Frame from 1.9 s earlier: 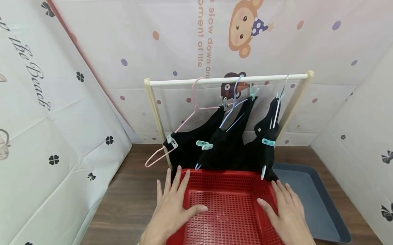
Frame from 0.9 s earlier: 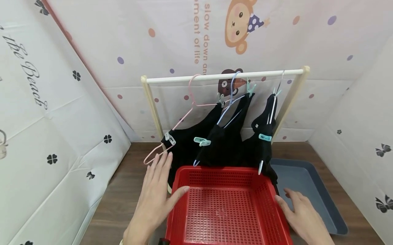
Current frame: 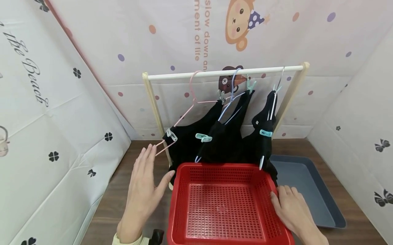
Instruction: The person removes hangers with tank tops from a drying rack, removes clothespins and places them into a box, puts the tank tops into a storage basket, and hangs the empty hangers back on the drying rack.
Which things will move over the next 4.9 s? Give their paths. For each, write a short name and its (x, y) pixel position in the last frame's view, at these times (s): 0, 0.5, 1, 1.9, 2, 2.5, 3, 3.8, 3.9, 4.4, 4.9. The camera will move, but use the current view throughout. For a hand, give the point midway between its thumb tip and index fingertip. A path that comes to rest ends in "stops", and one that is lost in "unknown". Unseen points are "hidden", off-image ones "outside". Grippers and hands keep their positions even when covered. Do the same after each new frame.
pink hanger: (194, 105) (194, 105) (195, 105) (194, 105) (193, 104) (192, 103) (186, 101) (171, 108) (171, 109) (166, 115) (157, 123)
black tank top: (190, 139) (190, 139) (191, 139) (190, 139) (190, 139) (189, 139) (187, 138) (181, 141) (180, 142) (178, 146) (176, 151)
gray clothespin: (222, 97) (222, 97) (221, 95) (219, 96) (218, 95) (218, 94) (215, 92) (204, 95) (203, 97) (202, 103) (198, 110)
pale mint clothespin: (171, 135) (171, 135) (174, 137) (173, 136) (172, 135) (170, 134) (164, 135) (148, 144) (147, 145) (139, 151) (130, 160)
left hand: (164, 160) (160, 150) (167, 145) (165, 143) (164, 142) (163, 142) (156, 142) (141, 151) (140, 153) (134, 158) (126, 167)

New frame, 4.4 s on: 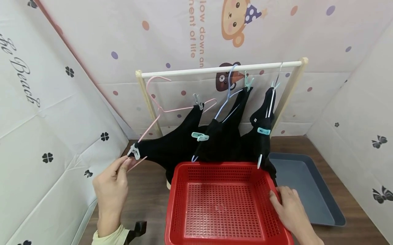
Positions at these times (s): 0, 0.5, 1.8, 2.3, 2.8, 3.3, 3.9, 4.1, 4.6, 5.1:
pink hanger: (161, 114) (152, 123) (143, 145) (139, 157) (137, 165) (141, 176) (161, 169) (174, 169) (207, 172) (224, 182)
black tank top: (174, 146) (172, 150) (168, 164) (164, 168) (163, 172) (165, 178) (176, 177) (184, 176) (195, 175) (201, 175)
gray clothespin: (198, 101) (194, 109) (187, 136) (182, 149) (180, 158) (185, 172) (208, 168) (222, 169) (253, 174) (268, 187)
pale mint clothespin: (134, 152) (125, 160) (113, 177) (108, 186) (104, 193) (106, 200) (126, 190) (138, 186) (167, 183) (180, 187)
left hand: (128, 159) (121, 168) (111, 184) (104, 193) (102, 199) (102, 207) (123, 193) (136, 189) (163, 182) (177, 184)

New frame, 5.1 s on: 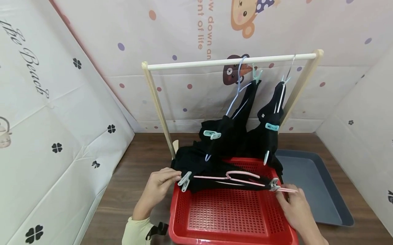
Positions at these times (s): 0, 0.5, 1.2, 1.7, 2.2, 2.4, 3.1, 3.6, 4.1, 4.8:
pink hanger: (228, 178) (244, 179) (259, 186) (249, 182) (237, 168) (236, 168) (233, 168) (235, 170) stops
black tank top: (206, 170) (208, 170) (215, 171) (218, 174) (212, 172) (212, 172) (211, 172) stops
gray clothespin: (274, 184) (287, 184) (310, 196) (299, 196) (277, 175) (273, 174) (271, 175) (271, 175) (273, 178) (275, 180)
pale mint clothespin: (185, 181) (196, 182) (208, 186) (202, 184) (196, 180) stops
left hand: (182, 178) (193, 181) (205, 185) (198, 183) (192, 180) stops
right hand: (281, 191) (281, 191) (278, 189) (280, 194) (281, 191) (281, 191) (288, 178) (275, 175) (273, 183) (276, 185)

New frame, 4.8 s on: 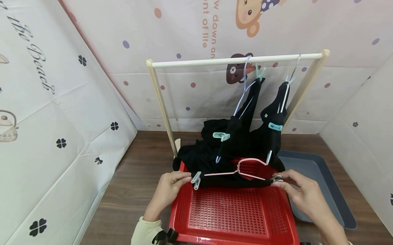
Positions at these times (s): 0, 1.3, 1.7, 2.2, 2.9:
gray clothespin: (278, 180) (289, 176) (295, 176) (302, 176) hidden
right hand: (278, 184) (290, 177) (297, 180) (306, 179) unknown

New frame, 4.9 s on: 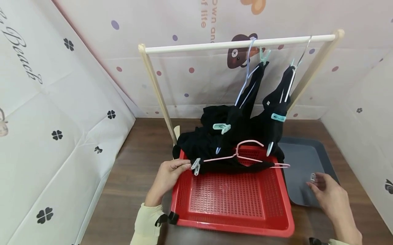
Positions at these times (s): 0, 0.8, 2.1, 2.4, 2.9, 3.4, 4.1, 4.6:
gray clothespin: (313, 178) (307, 181) (312, 187) (311, 184) (316, 191) (315, 189) (306, 192) (306, 197)
right hand: (317, 181) (311, 187) (314, 188) (314, 186) (318, 191) (318, 187) (312, 191) (316, 183)

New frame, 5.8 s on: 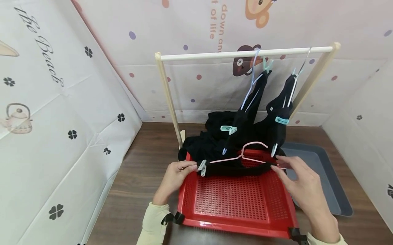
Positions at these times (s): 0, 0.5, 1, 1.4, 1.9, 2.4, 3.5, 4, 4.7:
pale mint clothespin: (202, 167) (202, 167) (202, 168) (202, 168) (202, 170) (202, 171) (202, 169) (202, 170) (210, 171)
right hand: (277, 166) (249, 168) (230, 172) (212, 175) (205, 172) (203, 173) (204, 174) (203, 174) (209, 173)

